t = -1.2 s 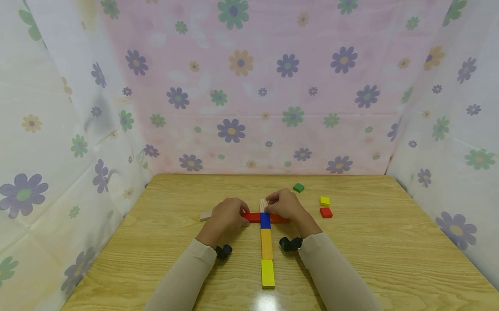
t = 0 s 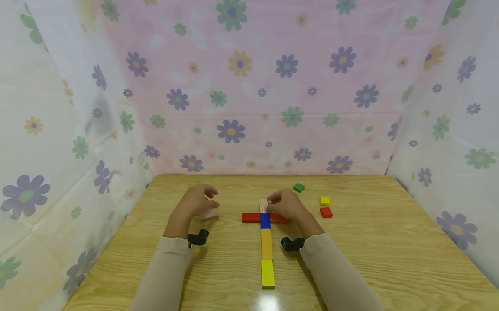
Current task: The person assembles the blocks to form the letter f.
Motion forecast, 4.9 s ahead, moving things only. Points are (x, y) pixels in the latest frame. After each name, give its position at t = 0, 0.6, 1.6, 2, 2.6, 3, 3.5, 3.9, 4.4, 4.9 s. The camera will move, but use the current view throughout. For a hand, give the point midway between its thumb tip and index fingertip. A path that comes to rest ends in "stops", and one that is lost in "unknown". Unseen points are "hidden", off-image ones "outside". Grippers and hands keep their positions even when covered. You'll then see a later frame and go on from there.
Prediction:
plain pale wooden block: (209, 214) (209, 215) (211, 214) (212, 213) (214, 211) (218, 205) (233, 201) (241, 195) (250, 188) (259, 188)
left hand: (223, 201) (214, 212) (214, 216) (215, 214) (216, 212) (221, 206) (235, 202) (245, 196) (254, 189) (263, 189)
right hand: (270, 205) (273, 203) (280, 211) (285, 216) (289, 219) stops

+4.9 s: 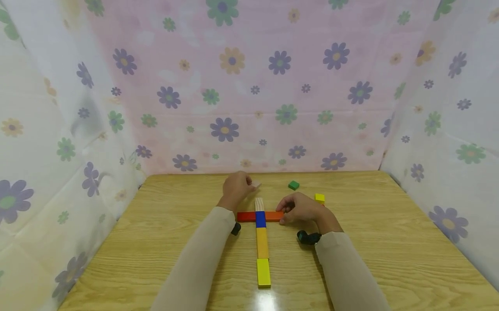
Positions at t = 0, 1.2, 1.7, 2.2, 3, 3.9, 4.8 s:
plain pale wooden block: (254, 187) (260, 190) (258, 191) (262, 191) (264, 191) stops

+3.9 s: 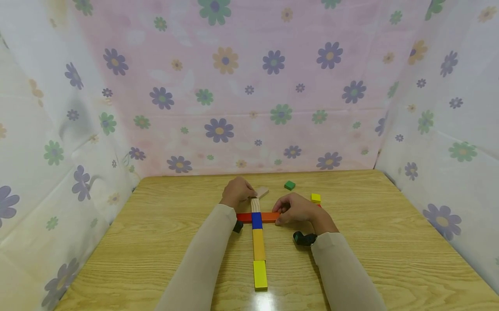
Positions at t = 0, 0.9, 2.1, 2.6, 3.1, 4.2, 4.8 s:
left hand: (260, 196) (260, 196) (258, 188) (255, 202) (264, 238) (266, 254) (266, 255)

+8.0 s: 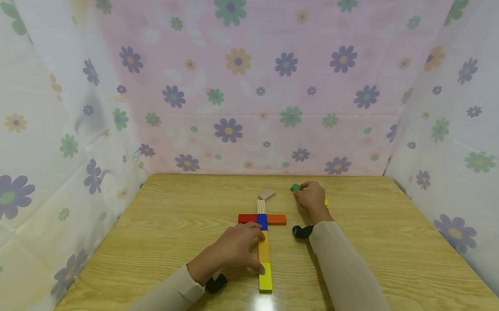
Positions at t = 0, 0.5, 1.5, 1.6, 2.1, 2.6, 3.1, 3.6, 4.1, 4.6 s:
small green block: (296, 187) (291, 188) (281, 192) stops
right hand: (302, 189) (298, 190) (289, 194) stops

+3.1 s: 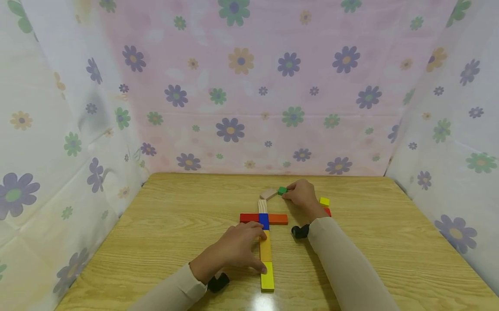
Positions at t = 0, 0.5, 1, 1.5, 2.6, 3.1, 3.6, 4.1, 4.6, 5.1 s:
right hand: (290, 192) (289, 192) (289, 192) (289, 192) (305, 185) (324, 187) (330, 196) (331, 200) (332, 202) (336, 202)

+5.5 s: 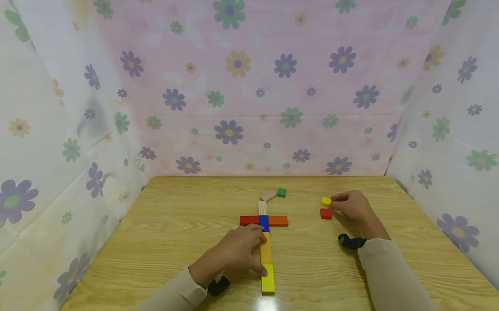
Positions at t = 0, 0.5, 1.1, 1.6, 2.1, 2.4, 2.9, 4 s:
small yellow square block: (326, 201) (326, 201) (323, 196) (318, 189) (310, 187) (304, 186) (296, 190) (291, 196)
right hand: (336, 203) (335, 203) (332, 198) (326, 192) (317, 189) (312, 189) (305, 193) (300, 198)

